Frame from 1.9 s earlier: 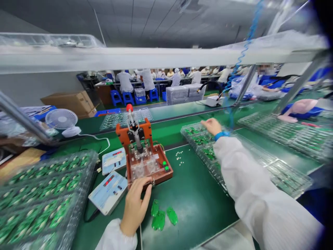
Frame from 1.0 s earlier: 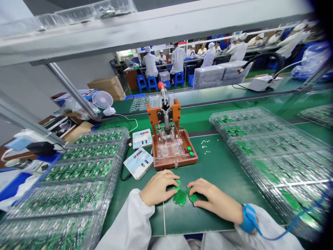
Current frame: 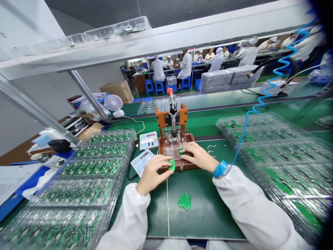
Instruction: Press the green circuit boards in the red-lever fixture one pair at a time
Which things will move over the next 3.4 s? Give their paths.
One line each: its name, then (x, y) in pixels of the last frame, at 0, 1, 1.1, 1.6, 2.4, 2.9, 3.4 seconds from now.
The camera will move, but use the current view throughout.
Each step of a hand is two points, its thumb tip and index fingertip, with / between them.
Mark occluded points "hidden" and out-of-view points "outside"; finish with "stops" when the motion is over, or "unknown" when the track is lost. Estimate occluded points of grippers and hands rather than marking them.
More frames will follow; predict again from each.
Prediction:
red-handled fixture lever: (170, 92) (170, 92) (170, 92) (176, 119) (176, 128) stops
green circuit board: (172, 165) (170, 154) stops
left hand: (173, 170)/(173, 167) (173, 164)/(174, 164) (183, 174)/(185, 173) (192, 184)/(192, 180) (169, 159)/(165, 163) (152, 166)/(152, 145) (149, 168)/(149, 145)
right hand: (181, 156)/(180, 154) (185, 82)/(184, 82) (173, 73)/(173, 81) (182, 123)/(168, 113) (180, 142)/(174, 130) stops

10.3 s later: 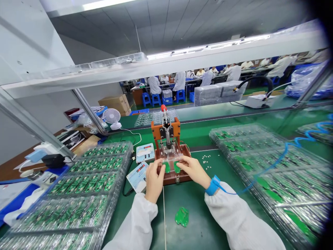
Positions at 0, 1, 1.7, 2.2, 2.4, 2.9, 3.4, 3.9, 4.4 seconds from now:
green circuit board: (177, 167) (263, 163) hidden hidden hidden hidden hidden hidden hidden
green circuit board: (185, 217) (185, 217) (185, 217) (185, 217) (185, 218) (187, 202) (178, 164) stops
green circuit board: (179, 217) (179, 217) (179, 217) (179, 217) (180, 217) (177, 204) (166, 165) stops
left hand: (164, 165)/(163, 161) (174, 178)/(168, 166) (176, 180)/(175, 172) (185, 214)/(189, 216) (180, 221)/(187, 221) (177, 208)/(181, 201) (168, 169)/(168, 165) (171, 177)/(172, 176) (190, 204)/(193, 194)
right hand: (177, 163)/(174, 161) (257, 156)/(259, 158) (250, 145)/(255, 149) (189, 224)/(188, 218) (184, 227)/(185, 217) (188, 208)/(186, 199) (177, 168)/(176, 163) (189, 138)/(186, 137) (161, 95)/(157, 97)

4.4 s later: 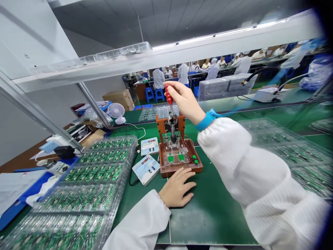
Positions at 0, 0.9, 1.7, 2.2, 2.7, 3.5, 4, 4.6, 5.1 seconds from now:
red-handled fixture lever: (169, 95) (174, 135) stops
bunch of green circuit boards: hidden hidden hidden hidden hidden hidden hidden (116, 175) (107, 174)
left hand: (193, 195)/(196, 186) (186, 182)/(190, 178) (153, 172)/(154, 150) (149, 174)/(150, 150) (149, 174)/(150, 151) (176, 210)/(177, 198) (114, 175)/(113, 177) (117, 174)/(117, 176) (107, 170)/(105, 170)
right hand: (166, 86)/(162, 89) (178, 145)/(172, 135) (178, 144)/(172, 133) (178, 144)/(172, 133) stops

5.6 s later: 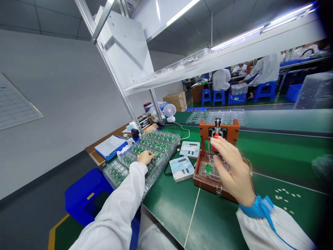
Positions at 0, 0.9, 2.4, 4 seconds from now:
red-handled fixture lever: (216, 144) (218, 143) (217, 143) (223, 143)
left hand: (154, 155)/(153, 157) (155, 155)/(153, 153) (150, 152)/(148, 152) (210, 211)/(218, 214)
right hand: (216, 156)/(211, 141) (214, 156)/(211, 142) (215, 157)/(211, 142) (231, 225)/(220, 213)

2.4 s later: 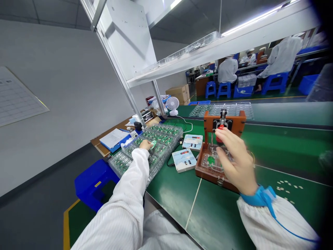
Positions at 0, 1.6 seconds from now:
left hand: (153, 145)/(151, 145) (211, 199)/(219, 202)
right hand: (219, 147)/(215, 132) (231, 212)/(221, 200)

